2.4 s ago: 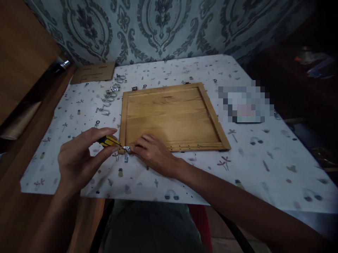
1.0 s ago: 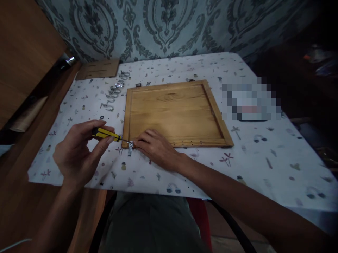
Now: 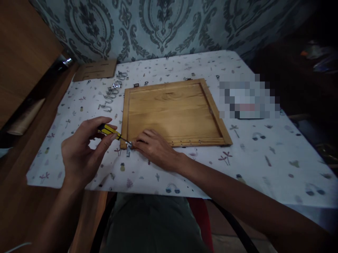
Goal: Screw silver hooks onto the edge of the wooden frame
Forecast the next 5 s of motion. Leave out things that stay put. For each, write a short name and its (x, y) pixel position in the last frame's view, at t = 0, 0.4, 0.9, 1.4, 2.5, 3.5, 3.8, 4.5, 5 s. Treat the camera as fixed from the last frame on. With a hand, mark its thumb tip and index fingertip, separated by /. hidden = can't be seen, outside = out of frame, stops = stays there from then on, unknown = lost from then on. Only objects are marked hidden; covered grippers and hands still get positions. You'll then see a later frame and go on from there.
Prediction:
left hand: (115, 133)/(111, 120) (117, 137)/(119, 122) (115, 133)/(115, 117) (116, 131)/(117, 118) (116, 132)/(115, 120) (112, 133)/(112, 117) (115, 134)/(115, 118) stops

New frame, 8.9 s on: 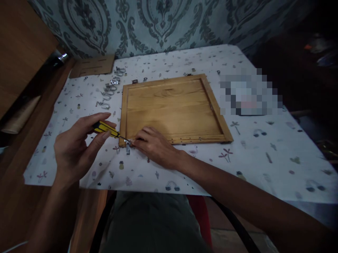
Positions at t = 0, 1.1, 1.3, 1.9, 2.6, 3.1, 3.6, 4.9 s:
left hand: (110, 133)/(109, 113) (107, 134)/(107, 117) (113, 136)/(107, 122) (112, 136)/(108, 116) (103, 112)/(108, 125) (110, 106)/(115, 132) (112, 108)/(116, 133) (90, 104)/(99, 125)

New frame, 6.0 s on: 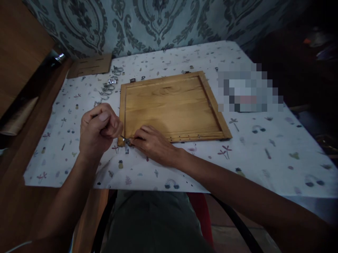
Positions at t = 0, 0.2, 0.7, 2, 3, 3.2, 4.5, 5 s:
yellow and black screwdriver: (112, 129) (110, 129) (105, 135) (106, 132) (105, 137) (108, 137) (92, 139) (116, 149)
left hand: (113, 112)/(114, 129) (107, 110)/(109, 128) (102, 114)/(103, 134) (105, 109)/(107, 116) (102, 111)/(102, 114) (107, 108)/(108, 116) (116, 127)/(114, 132) (131, 153)/(128, 139)

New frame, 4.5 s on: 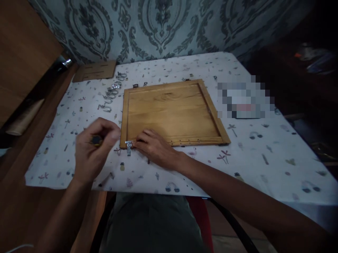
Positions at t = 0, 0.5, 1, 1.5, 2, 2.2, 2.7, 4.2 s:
yellow and black screwdriver: (97, 140) (118, 152) (119, 151) (120, 152) (121, 153) (135, 141) (150, 121) (119, 134)
left hand: (120, 130)/(118, 134) (133, 156)/(129, 142) (132, 154)/(131, 144) (125, 151)/(126, 150) (130, 151)/(129, 147) (133, 154)/(132, 142) (133, 154)/(132, 140) (133, 154)/(132, 145)
right hand: (134, 147)/(133, 146) (134, 148)/(134, 147) (135, 149)/(134, 146) (116, 154)/(121, 153) (125, 152)/(121, 152) (145, 133)/(142, 136) (169, 73)/(154, 107) (114, 106)/(120, 131)

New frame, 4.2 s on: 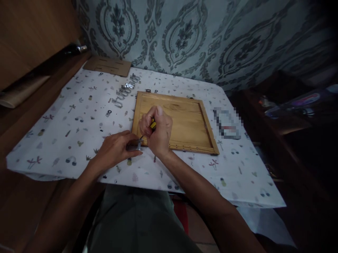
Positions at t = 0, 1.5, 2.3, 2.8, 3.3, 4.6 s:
right hand: (160, 103)/(148, 126) (159, 86)/(144, 123) (133, 103)/(139, 125) (146, 89)/(136, 113) (133, 103)/(141, 131) (139, 93)/(143, 126)

